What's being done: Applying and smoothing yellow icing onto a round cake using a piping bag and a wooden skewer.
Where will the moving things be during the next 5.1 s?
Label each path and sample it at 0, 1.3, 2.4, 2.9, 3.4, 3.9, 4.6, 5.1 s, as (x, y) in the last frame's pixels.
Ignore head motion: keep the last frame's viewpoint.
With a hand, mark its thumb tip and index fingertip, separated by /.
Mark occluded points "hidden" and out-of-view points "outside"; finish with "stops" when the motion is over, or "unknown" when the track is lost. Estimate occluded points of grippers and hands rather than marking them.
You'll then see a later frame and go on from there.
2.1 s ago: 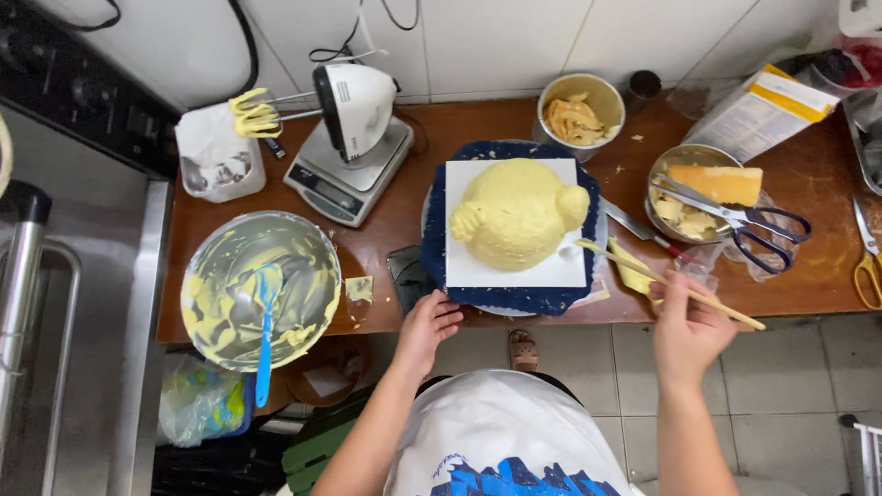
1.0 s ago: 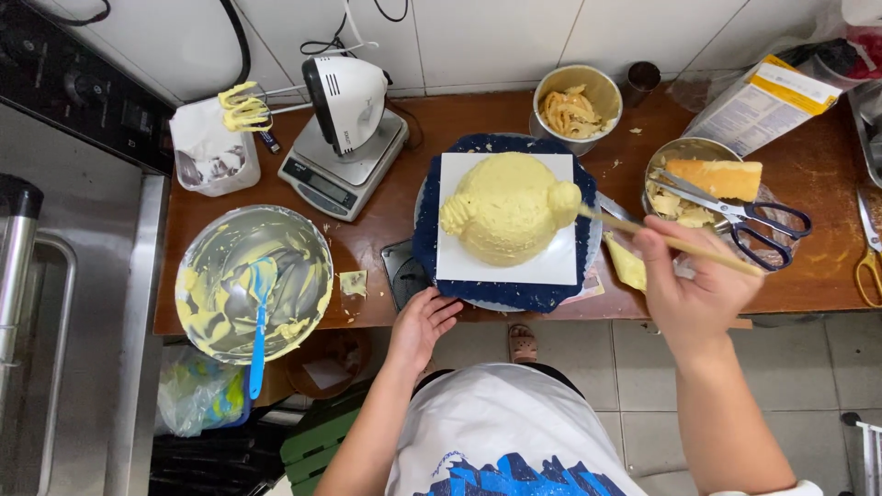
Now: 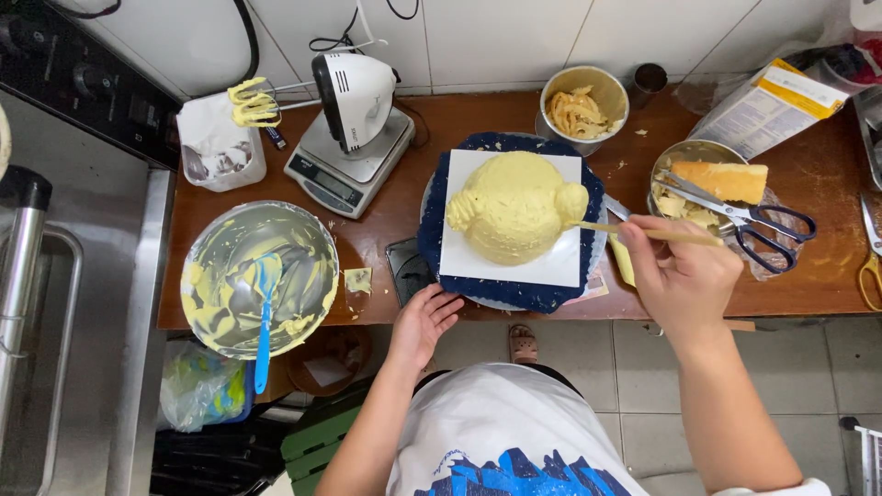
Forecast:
long wooden-handled brush: (645, 233) (702, 236) (709, 196) (701, 203) (701, 156) (686, 186) (657, 116) (633, 107)
right hand: (631, 223)/(640, 229) (698, 229)/(694, 227) (702, 187)/(695, 191) (713, 193)/(697, 196) (702, 148)/(688, 155) (661, 188)/(650, 180) (656, 109)/(648, 116) (620, 109)/(612, 108)

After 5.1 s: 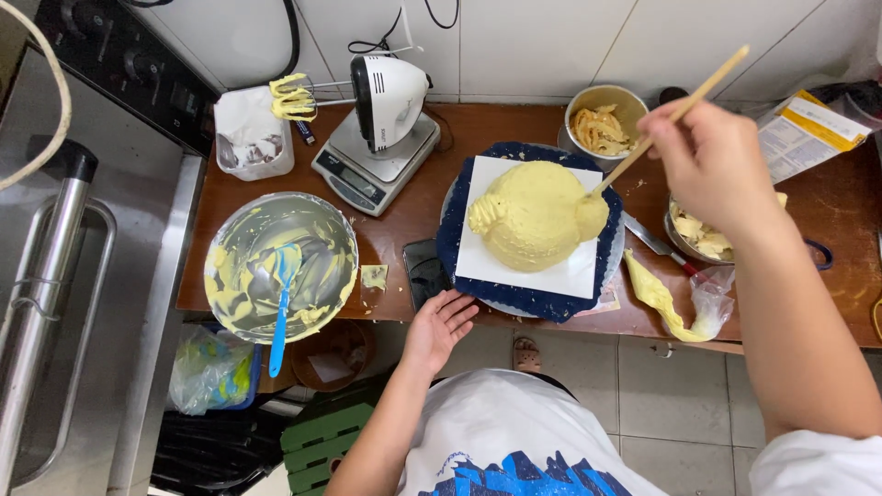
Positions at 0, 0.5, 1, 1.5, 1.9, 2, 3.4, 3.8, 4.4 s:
long wooden-handled brush: (667, 124) (752, 174) (704, 241) (714, 317) (546, 329) (539, 325) (561, 289) (579, 275) (551, 287)
left hand: (441, 295)/(460, 291) (441, 295)/(460, 291) (451, 298)/(466, 298) (451, 292)/(456, 284) (465, 293)/(460, 288) stops
right hand: (654, 124)/(646, 123) (788, 149)/(766, 159) (709, 231)/(712, 235) (727, 315)/(727, 314) (539, 327)/(532, 323) (534, 323)/(525, 321) (549, 286)/(542, 286) (568, 273)/(563, 275) (537, 285)/(530, 279)

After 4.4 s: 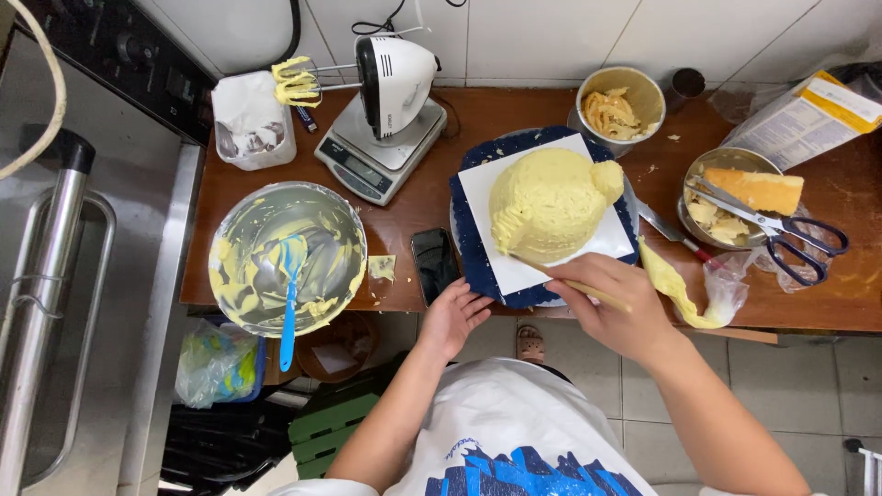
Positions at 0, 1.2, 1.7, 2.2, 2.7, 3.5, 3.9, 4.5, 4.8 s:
long wooden-handled brush: (568, 281) (621, 216) (613, 219) (667, 225) (645, 210) (697, 276) (655, 286) (590, 327) (425, 284)
left hand: (467, 285)/(468, 277) (470, 296)/(480, 281) (471, 294)/(481, 276) (468, 291)/(479, 275) (484, 295)/(487, 291) (488, 297)/(496, 298) (473, 290)/(481, 287) (469, 293)/(477, 287) (415, 302)/(408, 274)
right hand: (553, 279)/(546, 273) (600, 222)/(598, 208) (590, 225)/(590, 211) (642, 221)/(651, 217) (627, 216)/(632, 211) (680, 271)/(683, 261) (640, 279)/(645, 270) (581, 336)/(577, 320) (426, 290)/(412, 280)

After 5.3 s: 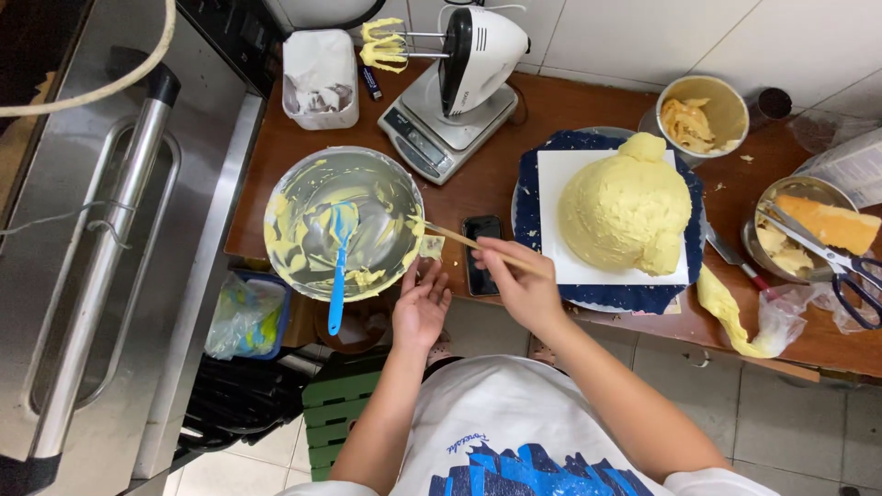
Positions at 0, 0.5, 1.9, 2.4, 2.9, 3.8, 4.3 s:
long wooden-handled brush: (477, 245) (537, 287) (695, 348) (716, 342) (730, 335) (787, 382) (738, 337)
left hand: (429, 285)/(417, 255) (442, 290)/(441, 264) (542, 307)/(544, 295) (538, 300)/(542, 285) stops
right hand: (485, 254)/(476, 242) (547, 287)/(536, 280) (711, 359)/(704, 340) (725, 345)/(724, 330) (735, 332)/(738, 319) (788, 370)/(792, 358) (745, 335)/(739, 322)

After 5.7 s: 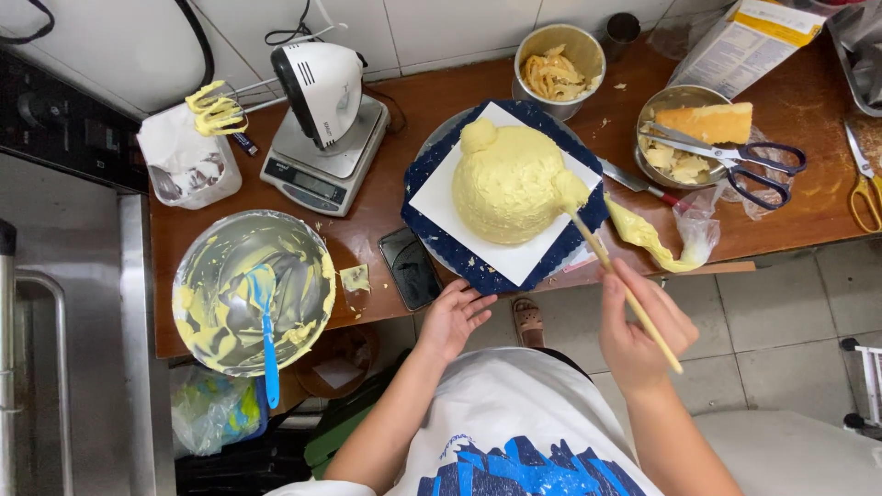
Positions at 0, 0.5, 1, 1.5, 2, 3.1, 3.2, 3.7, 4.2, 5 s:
long wooden-handled brush: (623, 287) (669, 269) (670, 285) (675, 264) (696, 270) (391, 290) (401, 290) (664, 343) (645, 284) (671, 287)
left hand: (470, 296)/(469, 281) (458, 295)/(469, 275) (456, 293)/(466, 274) (456, 293)/(464, 276) (451, 294)/(461, 276) (370, 319)/(355, 295) (370, 316)/(356, 294) (456, 303)/(463, 283) (455, 286)/(451, 272) (456, 286)/(454, 271)
right hand: (611, 269)/(610, 259) (677, 265)/(670, 256) (665, 280)/(665, 264) (687, 257)/(673, 252) (710, 268)/(697, 256) (405, 280)/(395, 282) (411, 282)/(403, 285) (671, 341)/(680, 343) (660, 277)/(649, 276) (663, 272)/(657, 269)

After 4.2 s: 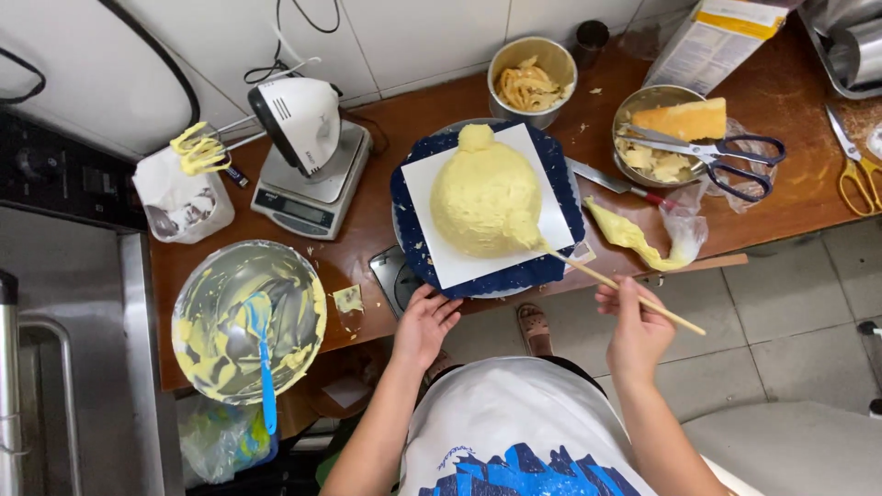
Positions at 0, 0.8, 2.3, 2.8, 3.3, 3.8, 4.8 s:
long wooden-handled brush: (617, 287) (633, 290) (655, 288) (614, 292) (641, 285) (627, 280) (619, 277)
left hand: (436, 300)/(432, 286) (437, 300)/(435, 285) (423, 295)/(425, 277) (449, 301)/(448, 293) (451, 302)/(448, 297) (446, 295)/(442, 287) (447, 296)/(447, 286)
right hand: (631, 279)/(621, 279) (625, 276)/(619, 273) (654, 280)/(651, 273) (628, 289)/(616, 284) (649, 279)/(641, 272) (643, 279)/(633, 275) (639, 272)/(621, 272)

